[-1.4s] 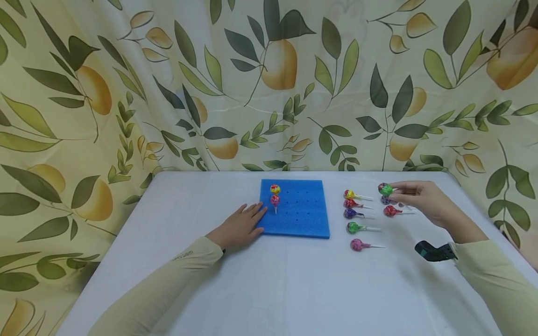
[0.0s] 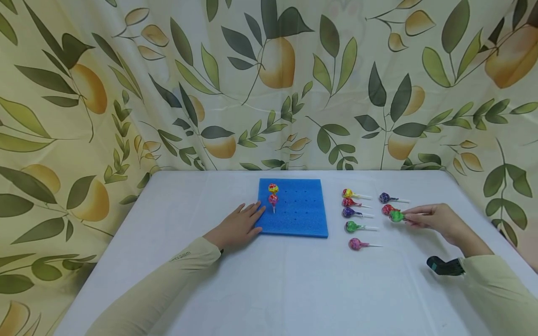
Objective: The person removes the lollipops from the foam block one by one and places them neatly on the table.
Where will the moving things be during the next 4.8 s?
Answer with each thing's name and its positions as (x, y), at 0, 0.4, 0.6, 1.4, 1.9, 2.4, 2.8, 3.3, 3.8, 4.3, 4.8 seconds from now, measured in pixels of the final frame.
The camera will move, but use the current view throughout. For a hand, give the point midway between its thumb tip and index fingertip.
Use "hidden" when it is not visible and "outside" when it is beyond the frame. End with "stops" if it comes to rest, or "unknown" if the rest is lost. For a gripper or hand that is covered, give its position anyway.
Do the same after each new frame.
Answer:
right hand: (412, 217) (410, 220) (409, 221) (418, 220) (425, 223) (430, 222) (433, 212) (397, 190) (327, 179) (297, 182) (284, 188)

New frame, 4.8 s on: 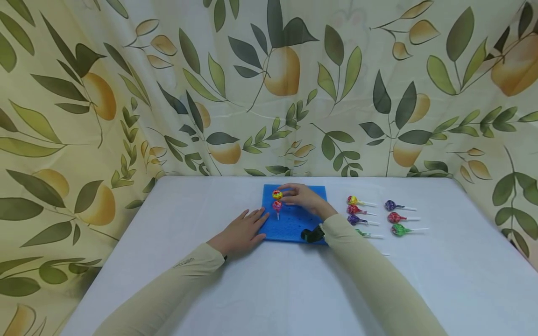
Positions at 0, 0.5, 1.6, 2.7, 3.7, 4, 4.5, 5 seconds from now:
yellow lollipop: (277, 195) (277, 195) (292, 180) (332, 195) (386, 203) (400, 215) (405, 234) (404, 243)
right hand: (289, 194) (286, 196) (299, 178) (342, 197) (400, 204) (414, 214) (419, 234) (419, 241)

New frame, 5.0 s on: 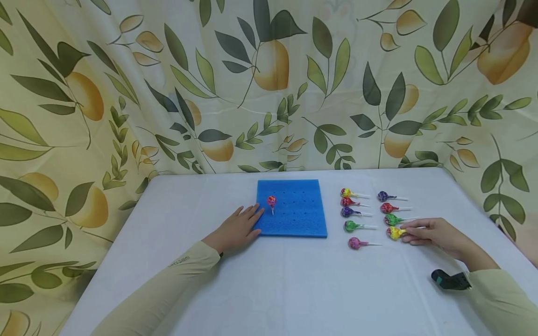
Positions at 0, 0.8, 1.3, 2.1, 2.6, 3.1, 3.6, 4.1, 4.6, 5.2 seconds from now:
right hand: (411, 231) (427, 232) (435, 232) (418, 202) (358, 187) (309, 191) (291, 197) (282, 203) (281, 204) (279, 199)

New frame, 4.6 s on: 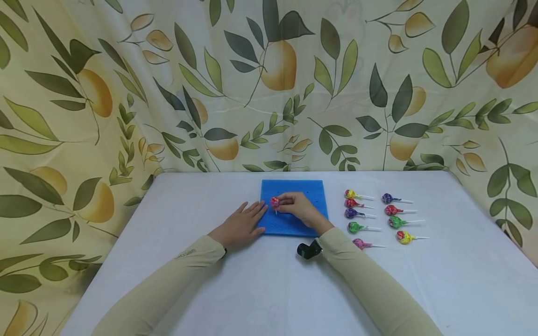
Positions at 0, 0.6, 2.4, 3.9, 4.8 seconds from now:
pink lollipop: (275, 203) (273, 198) (345, 200) (411, 239) (408, 247)
right hand: (285, 204) (283, 199) (359, 197) (428, 237) (435, 244)

